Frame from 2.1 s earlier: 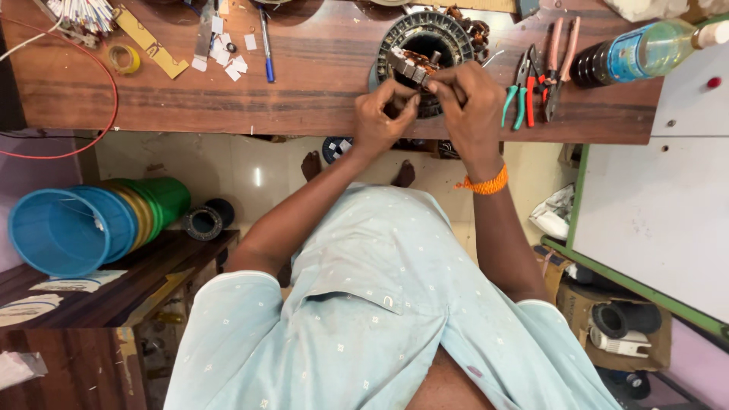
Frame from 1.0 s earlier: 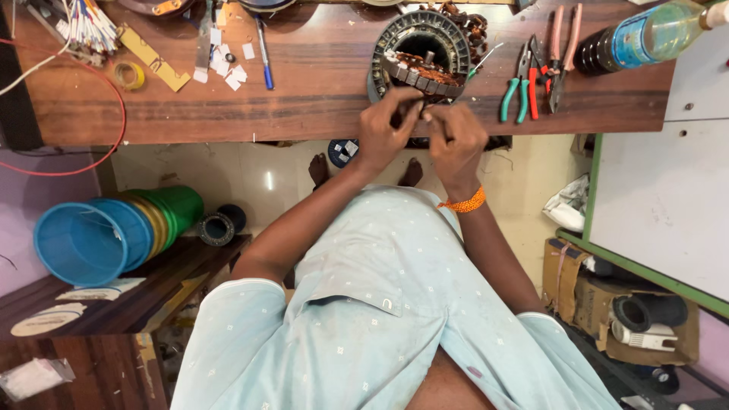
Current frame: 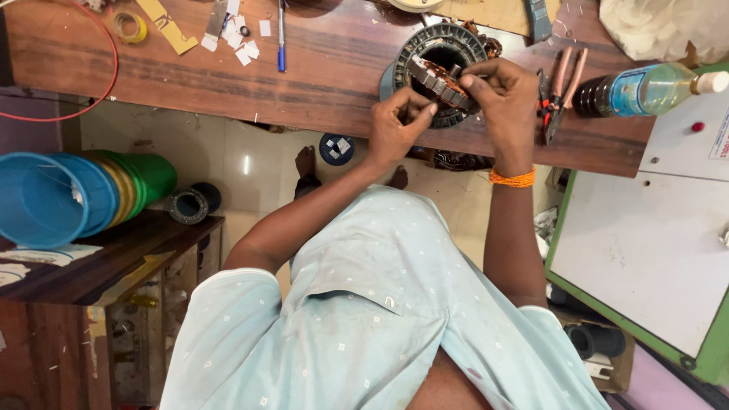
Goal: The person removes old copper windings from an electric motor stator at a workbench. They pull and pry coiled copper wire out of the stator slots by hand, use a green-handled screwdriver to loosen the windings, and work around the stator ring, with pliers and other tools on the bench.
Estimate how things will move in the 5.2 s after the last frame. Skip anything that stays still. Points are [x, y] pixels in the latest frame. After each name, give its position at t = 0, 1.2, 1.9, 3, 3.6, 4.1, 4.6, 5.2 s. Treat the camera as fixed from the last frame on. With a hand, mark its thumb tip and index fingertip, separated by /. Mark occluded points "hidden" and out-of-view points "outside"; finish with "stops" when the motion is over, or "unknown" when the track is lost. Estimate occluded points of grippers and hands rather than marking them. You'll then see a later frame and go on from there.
left hand: [432, 108]/[427, 111] [432, 115]/[432, 110] [436, 100]/[430, 105] [427, 114]/[422, 115] [435, 102]/[425, 110] [433, 128]/[444, 115] [422, 127]/[441, 105] [429, 109]/[439, 100]
right hand: [463, 77]/[466, 73] [445, 135]/[449, 132] [466, 79]/[469, 77] [456, 115]/[461, 110] [474, 92]/[476, 90] [448, 127]/[450, 126] [434, 129]/[435, 126] [444, 122]/[446, 113]

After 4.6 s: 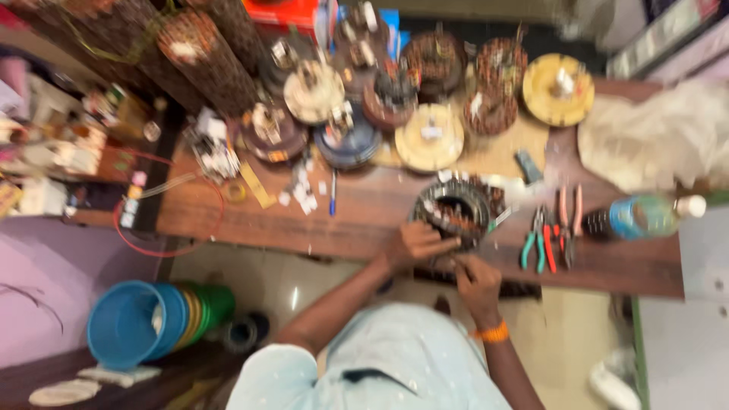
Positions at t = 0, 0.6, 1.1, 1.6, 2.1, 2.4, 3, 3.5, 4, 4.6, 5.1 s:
left hand: [445, 258]/[457, 241] [448, 244]/[454, 237] [452, 238]/[450, 234] [450, 246]/[447, 241] [451, 243]/[446, 244] [452, 237]/[448, 242] [450, 241]/[445, 240] [449, 238]/[466, 223] [446, 245]/[463, 232] [452, 244]/[449, 241] [456, 238]/[451, 239]
right hand: [457, 260]/[457, 257] [464, 254]/[465, 246] [461, 253]/[462, 244] [461, 261]/[462, 254] [466, 236]/[471, 232] [466, 217]/[467, 214] [471, 244]/[476, 244] [481, 232]/[486, 232] [458, 252]/[460, 250] [471, 239]/[476, 236] [483, 226]/[485, 223]

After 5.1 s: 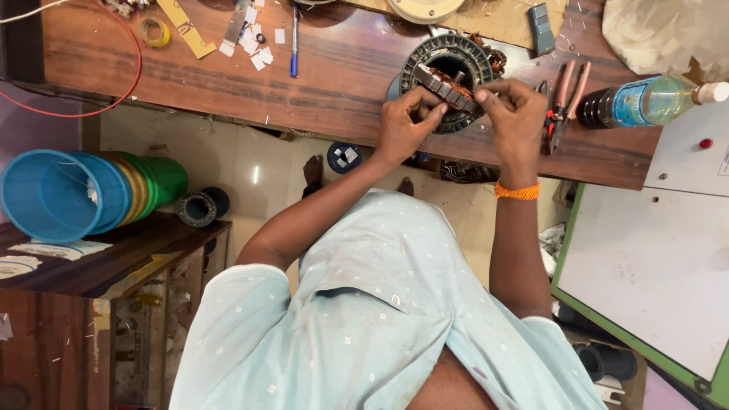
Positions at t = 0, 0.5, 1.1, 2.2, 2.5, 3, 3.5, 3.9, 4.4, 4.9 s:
left hand: [442, 108]/[436, 109] [435, 113]/[429, 111] [440, 119]/[438, 115] [438, 131]/[453, 118] [440, 125]/[438, 118] [441, 112]/[436, 115] [445, 119]/[437, 118] [433, 131]/[442, 122] [433, 114]/[428, 118] [440, 109]/[432, 115]
right hand: [477, 94]/[480, 91] [449, 132]/[449, 127] [463, 121]/[467, 118] [450, 134]/[452, 133] [458, 138]/[463, 135] [470, 87]/[473, 84] [466, 130]/[468, 128] [444, 144]/[448, 141] [467, 90]/[472, 90] [480, 112]/[482, 113]

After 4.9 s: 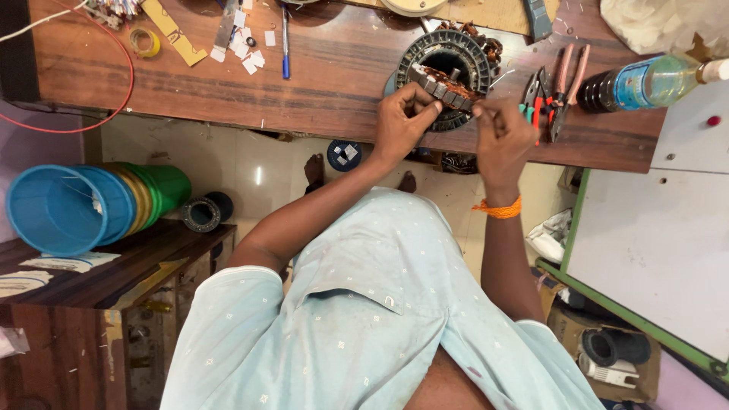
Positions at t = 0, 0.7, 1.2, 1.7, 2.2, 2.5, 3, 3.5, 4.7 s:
left hand: [437, 104]/[430, 110] [440, 135]/[439, 119] [437, 111]/[430, 115] [434, 109]/[428, 116] [435, 108]/[430, 115] [437, 107]/[430, 115] [434, 112]/[428, 116] [437, 132]/[449, 118] [442, 113]/[434, 116]
right hand: [478, 105]/[480, 106] [448, 136]/[450, 133] [464, 83]/[468, 79] [470, 122]/[466, 121] [473, 66]/[477, 66] [483, 98]/[486, 95] [458, 124]/[465, 121] [447, 132]/[451, 136] [478, 111]/[483, 114]

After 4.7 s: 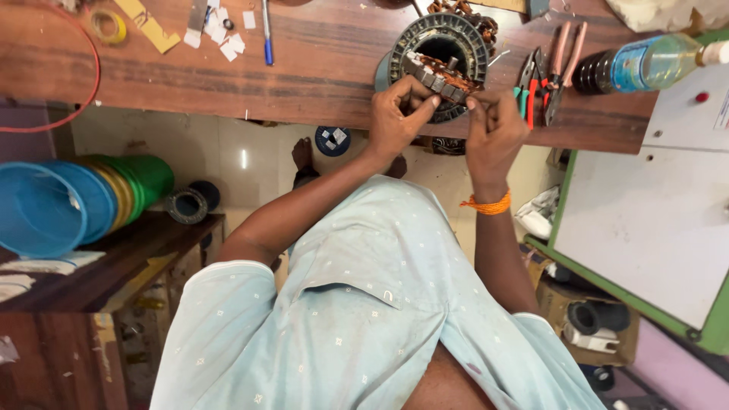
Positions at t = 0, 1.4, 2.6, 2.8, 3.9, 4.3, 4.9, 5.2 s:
motor stator with copper windings: [441, 77] [420, 80] [376, 63] [376, 59] [371, 52] [369, 51] [365, 56] [372, 56]
green-handled screwdriver: [490, 66] [490, 66] [586, 6] [524, 22] [417, 23] [383, 30] [394, 42] [394, 40]
left hand: [435, 100]/[426, 104] [407, 93]/[427, 69] [365, 95]/[356, 25] [367, 91]/[364, 38] [373, 88]/[383, 45] [376, 88]/[384, 48] stops
right hand: [472, 98]/[478, 102] [417, 115]/[418, 101] [571, 30]/[645, 13] [504, 50]/[624, 7] [434, 63]/[498, 30] [400, 70]/[406, 65] [410, 63]/[413, 63] [404, 62]/[409, 61]

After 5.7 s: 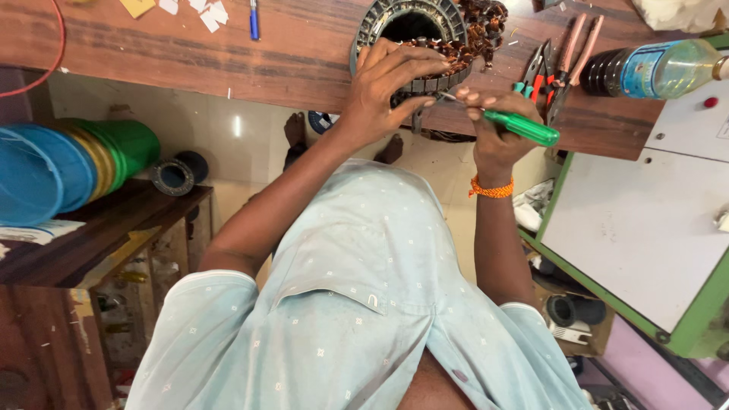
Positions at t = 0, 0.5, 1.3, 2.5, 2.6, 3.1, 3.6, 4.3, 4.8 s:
motor stator with copper windings: [433, 71] [432, 70] [438, 69] [416, 72] [421, 79] [427, 79] [425, 79] [420, 78] [417, 77]
green-handled screwdriver: [507, 121] [468, 149] [532, 140] [544, 162] [520, 173] [430, 146] [415, 132] [414, 139] [413, 127]
left hand: [435, 103]/[442, 64] [432, 94]/[439, 63] [427, 95]/[439, 54] [412, 107]/[414, 55] [402, 118]/[403, 48] [404, 113]/[411, 82] [395, 120]/[406, 81] [387, 118]/[400, 82] [389, 121]/[393, 84]
right hand: [471, 104]/[488, 105] [450, 109]/[453, 113] [510, 119]/[510, 112] [546, 182]/[542, 146] [537, 211]/[519, 164] [431, 149]/[431, 129] [422, 127]/[405, 116] [421, 123]/[397, 121] [415, 112]/[396, 119]

